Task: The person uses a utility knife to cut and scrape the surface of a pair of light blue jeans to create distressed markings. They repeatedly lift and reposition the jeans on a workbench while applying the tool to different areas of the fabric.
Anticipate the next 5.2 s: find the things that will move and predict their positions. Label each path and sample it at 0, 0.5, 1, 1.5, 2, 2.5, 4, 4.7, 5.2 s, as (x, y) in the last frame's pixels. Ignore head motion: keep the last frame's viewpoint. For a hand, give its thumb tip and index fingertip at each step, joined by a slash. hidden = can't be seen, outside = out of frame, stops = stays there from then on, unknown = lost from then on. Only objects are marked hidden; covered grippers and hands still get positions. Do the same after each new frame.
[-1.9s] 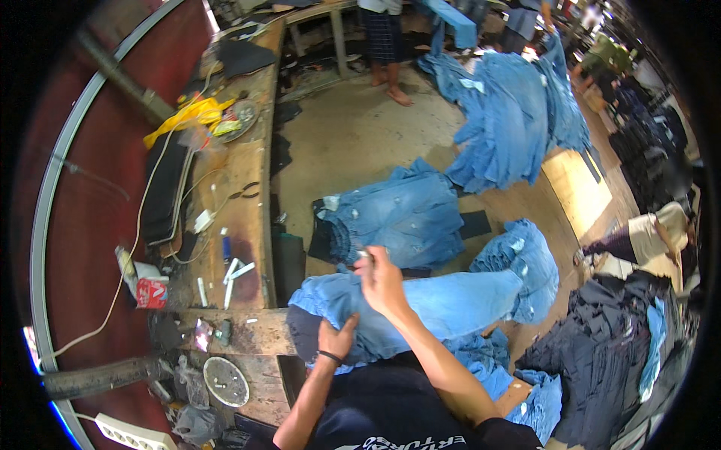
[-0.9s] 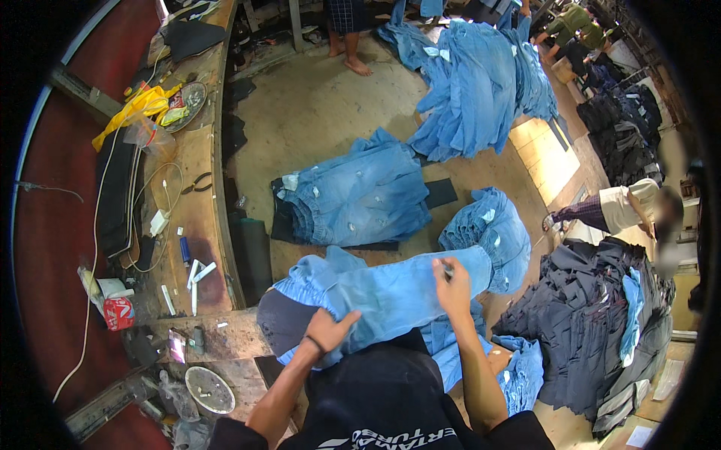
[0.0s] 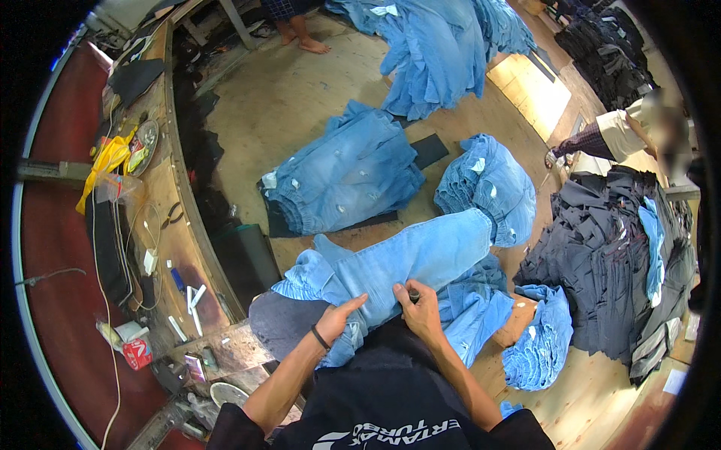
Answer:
utility knife: (412, 294) (419, 292) (403, 305) (397, 296) (414, 289) (398, 298) stops
left hand: (359, 300)/(367, 296) (375, 302)/(378, 297) (366, 316)/(371, 299) (364, 306)/(368, 297) stops
right hand: (394, 285)/(403, 300) (401, 283)/(406, 301) (382, 305)/(387, 307) (372, 301)/(386, 305) (393, 295)/(388, 301) (379, 300)/(382, 304) (379, 306)/(384, 311) stops

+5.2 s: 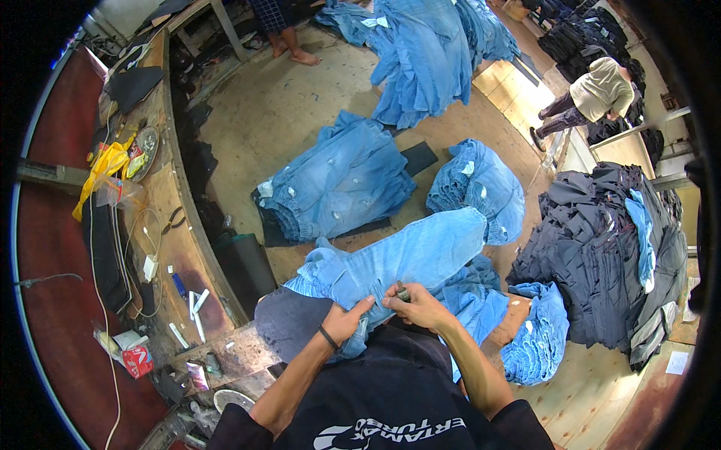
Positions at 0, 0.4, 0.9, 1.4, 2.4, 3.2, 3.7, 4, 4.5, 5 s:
utility knife: (402, 292) (402, 295) (401, 292) (398, 291) (405, 292) (407, 291) (405, 289) (399, 276) (398, 274) (410, 270)
right hand: (383, 301)/(389, 306) (383, 302)/(388, 308) (382, 302)/(388, 305) (381, 300)/(388, 303) (385, 303)/(392, 302) (386, 301)/(392, 302) (381, 296)/(389, 304) (378, 283)/(383, 291) (378, 281)/(381, 286) (396, 271)/(399, 276)

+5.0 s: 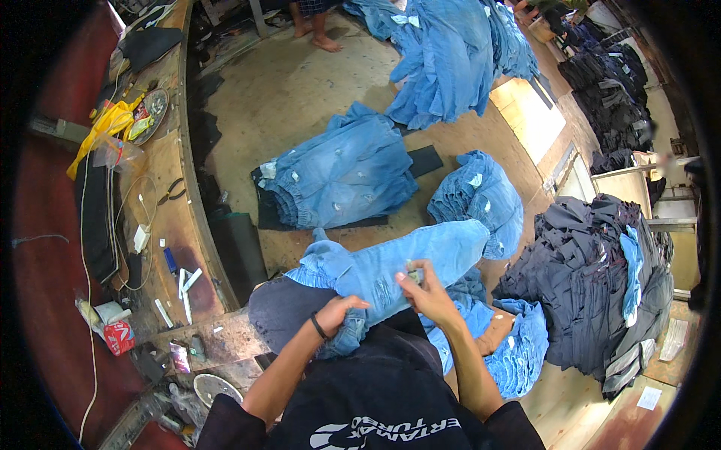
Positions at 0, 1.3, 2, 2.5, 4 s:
utility knife: (413, 274) (413, 289) (410, 285) (406, 282) (384, 308)
left hand: (365, 302)/(372, 298) (350, 304)/(360, 310) stops
right hand: (400, 274)/(401, 279) (402, 299)/(402, 290) (398, 289)/(398, 279) (397, 287)/(397, 277) (383, 312)/(388, 294)

